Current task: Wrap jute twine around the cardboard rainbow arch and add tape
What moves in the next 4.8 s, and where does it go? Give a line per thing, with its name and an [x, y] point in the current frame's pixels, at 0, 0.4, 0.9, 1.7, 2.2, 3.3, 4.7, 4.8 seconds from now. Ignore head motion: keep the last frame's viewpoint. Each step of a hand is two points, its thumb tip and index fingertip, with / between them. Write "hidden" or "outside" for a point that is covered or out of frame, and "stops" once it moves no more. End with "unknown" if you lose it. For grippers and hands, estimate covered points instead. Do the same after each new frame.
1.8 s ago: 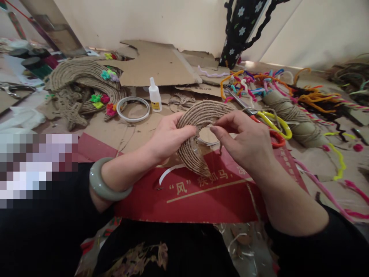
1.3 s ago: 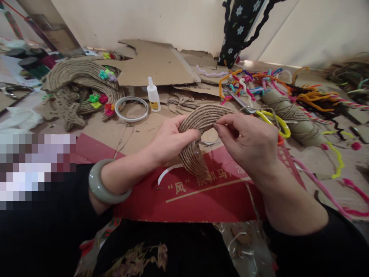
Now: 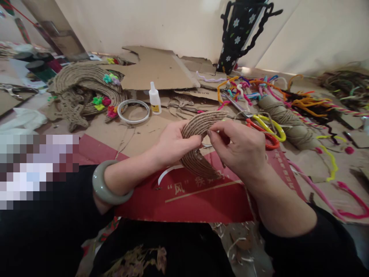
jute-covered cardboard arch: [193, 129] [192, 130] [192, 143] [189, 147] [187, 153] [189, 158] [196, 159] [197, 162]
long jute twine strand: [223, 165] [219, 163] [214, 161] [257, 199] [257, 199] [259, 200] [269, 165] [254, 174]
left hand: [201, 141]/[202, 139] [201, 139]/[200, 138] [201, 139]/[198, 139] [204, 134]/[197, 132] [209, 139]/[201, 135] [206, 143]/[201, 139] [203, 136]/[198, 132] [205, 138]/[199, 134]
right hand: [212, 130]/[208, 134] [211, 130]/[208, 133] [213, 129]/[212, 132] [209, 127]/[211, 130] [204, 137]/[206, 142] [215, 119]/[213, 123] [315, 164]/[304, 160] [283, 144]/[273, 140]

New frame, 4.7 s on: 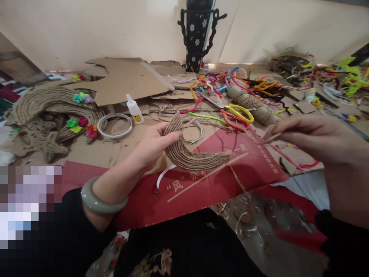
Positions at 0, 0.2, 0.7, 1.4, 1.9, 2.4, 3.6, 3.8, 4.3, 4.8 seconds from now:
jute-covered cardboard arch: [186, 156] [187, 158] [191, 160] [209, 164] [208, 164] [207, 163] [207, 165] [202, 166] [188, 167] [186, 165]
scissors with red and yellow handles: [226, 109] [226, 109] [229, 108] [254, 168] [235, 171] [231, 171] [246, 150] [247, 128] [242, 122] [242, 122]
long jute twine strand: [236, 146] [232, 155] [226, 162] stops
left hand: [187, 134]/[182, 132] [188, 136]/[183, 133] [188, 135]/[184, 130] [193, 138]/[190, 131] [193, 141]/[191, 135] [193, 141]/[190, 135] [194, 138]/[188, 132] [192, 137]/[186, 133] [194, 134]/[186, 133] [192, 133]/[186, 132]
right hand: [272, 136]/[267, 135] [251, 125]/[245, 124] [234, 119]/[235, 106] [241, 173]/[238, 152] [225, 174]/[225, 161] [224, 169]/[231, 165] [238, 153]/[236, 143] [242, 135]/[248, 124] [185, 131]/[192, 137] [181, 126]/[184, 134]

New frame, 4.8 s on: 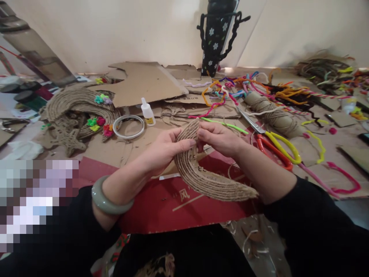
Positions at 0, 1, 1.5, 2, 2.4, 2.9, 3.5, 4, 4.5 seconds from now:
jute-covered cardboard arch: [196, 175] [181, 159] [180, 161] [181, 151] [182, 148] [189, 123] [188, 130] [191, 125] [194, 119]
left hand: [205, 142]/[198, 139] [201, 141]/[192, 135] [200, 144]/[192, 139] [197, 139]/[188, 134] [193, 143]/[189, 139] [187, 136]/[185, 127] [188, 139]/[188, 131] [187, 137]/[186, 121] [186, 135]/[183, 114]
right hand: [193, 134]/[196, 142] [200, 123]/[203, 123] [195, 135]/[193, 127] [196, 131]/[195, 119] [198, 131]/[198, 124] [200, 129]/[202, 121] [198, 135]/[195, 124] [198, 130]/[197, 119] [202, 124]/[204, 112]

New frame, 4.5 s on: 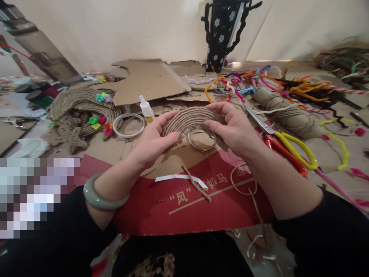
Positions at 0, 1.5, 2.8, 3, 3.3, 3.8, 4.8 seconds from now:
jute-covered cardboard arch: [194, 118] [198, 117] [180, 118] [182, 115] [183, 115] [196, 143] [192, 150]
thin white tape roll: [202, 138] [202, 138] [201, 139] [203, 137] [219, 104] [212, 110] [200, 117]
left hand: [184, 136]/[182, 112] [184, 136]/[183, 112] [163, 113]/[164, 110] [162, 113]/[163, 109] [161, 115]/[164, 109] [183, 141]/[190, 136] [187, 131]/[189, 128]
right hand: [202, 123]/[204, 110] [211, 119]/[210, 110] [208, 149]/[206, 147] [209, 144]/[209, 147] [225, 112]/[225, 114] [220, 116]/[222, 119] [207, 129]/[204, 130]

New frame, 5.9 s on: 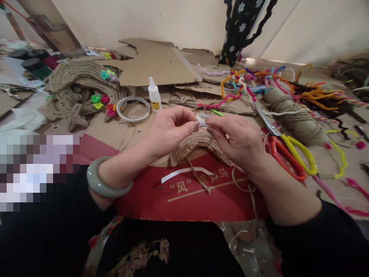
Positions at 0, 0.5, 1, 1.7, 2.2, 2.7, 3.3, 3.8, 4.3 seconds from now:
jute-covered cardboard arch: [199, 140] [199, 140] [201, 140] [199, 121] [199, 107] [202, 103] [198, 110] [209, 122] [211, 122]
thin white tape roll: [206, 121] [218, 126] [233, 145] [228, 148] [226, 151] [228, 147] [221, 159] [214, 151] [212, 149]
left hand: [199, 123]/[196, 125] [197, 120]/[194, 114] [190, 151]/[193, 133] [184, 126]/[200, 104] [189, 118]/[194, 86] [195, 118]/[189, 87] [194, 119]/[187, 96] [207, 137]/[205, 113] [206, 137]/[206, 111]
right hand: [208, 128]/[202, 127] [220, 120]/[218, 121] [234, 115]/[236, 116] [218, 120]/[223, 123] [220, 123]/[224, 127] [223, 119]/[228, 123] [213, 133]/[209, 134] [224, 132]/[214, 134] [220, 136]/[210, 142]

